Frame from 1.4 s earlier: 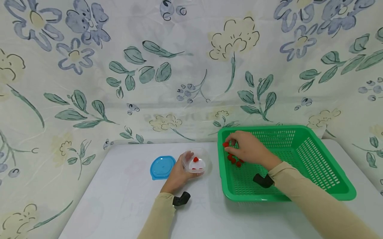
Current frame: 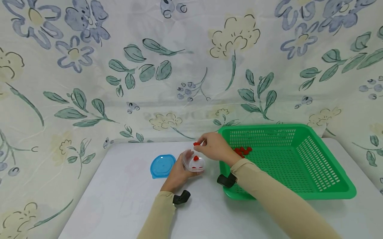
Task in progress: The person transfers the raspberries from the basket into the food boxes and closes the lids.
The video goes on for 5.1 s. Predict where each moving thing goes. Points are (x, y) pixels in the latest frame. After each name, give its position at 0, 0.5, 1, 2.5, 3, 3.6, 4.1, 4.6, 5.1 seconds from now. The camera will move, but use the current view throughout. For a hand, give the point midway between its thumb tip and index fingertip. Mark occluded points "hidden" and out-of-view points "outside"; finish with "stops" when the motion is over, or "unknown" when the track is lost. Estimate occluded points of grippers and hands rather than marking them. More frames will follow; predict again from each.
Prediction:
red raspberry: (196, 144) (194, 151) hidden (205, 160) stops
right hand: (186, 146) (186, 152) (189, 159) (190, 147) (210, 145) (230, 143) (236, 148) (238, 149) (238, 150)

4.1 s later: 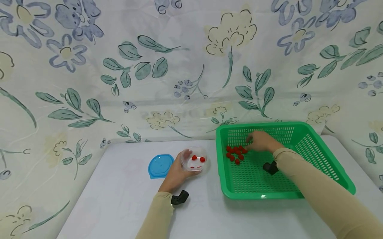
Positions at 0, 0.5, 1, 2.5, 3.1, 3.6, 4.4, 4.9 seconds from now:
red raspberry: (248, 148) (248, 148) (248, 147) (227, 137) (209, 140) (200, 141) (203, 162) (203, 162)
right hand: (235, 146) (237, 147) (236, 148) (216, 139) (199, 142) (190, 144) (188, 149) (193, 144)

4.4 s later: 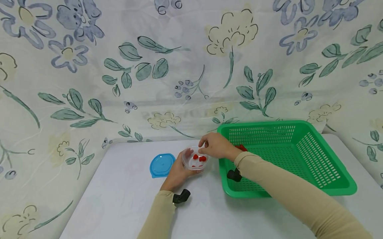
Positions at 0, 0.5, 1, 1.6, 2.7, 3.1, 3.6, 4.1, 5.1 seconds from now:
red raspberry: hidden hidden hidden (246, 151) (246, 151) (246, 151) (246, 150) (240, 144) (226, 139)
right hand: (189, 148) (194, 144) (210, 138) (225, 137) (233, 150) (234, 151) (234, 151) (230, 144) (215, 140)

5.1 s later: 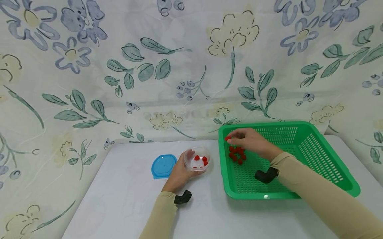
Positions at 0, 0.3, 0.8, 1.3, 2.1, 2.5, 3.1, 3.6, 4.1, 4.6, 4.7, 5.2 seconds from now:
red raspberry: (227, 139) (220, 139) (209, 144) (205, 143) (204, 164) stops
right hand: (217, 139) (210, 140) (200, 145) (196, 145) (195, 145) (201, 142) (214, 137) (224, 137) (230, 141) (231, 148) stops

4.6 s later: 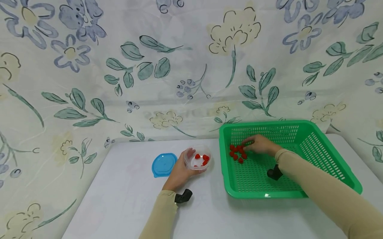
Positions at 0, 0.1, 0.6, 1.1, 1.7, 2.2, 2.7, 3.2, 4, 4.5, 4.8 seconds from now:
red raspberry: (244, 148) (244, 148) (244, 148) (245, 147) (241, 142) (238, 142) (229, 152) (208, 159) (191, 162) (201, 159) (201, 159)
right hand: (231, 147) (232, 148) (233, 148) (233, 148) (229, 144) (226, 144) (217, 152) (197, 160) (182, 161) (190, 158) (190, 158)

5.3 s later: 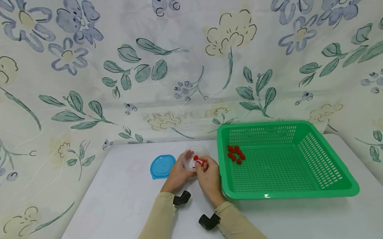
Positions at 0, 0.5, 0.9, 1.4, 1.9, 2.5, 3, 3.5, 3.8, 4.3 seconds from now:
right hand: (188, 160) (181, 163) (179, 161) (192, 151) (209, 133) (224, 126) (227, 132) (228, 145) (230, 152) (232, 157)

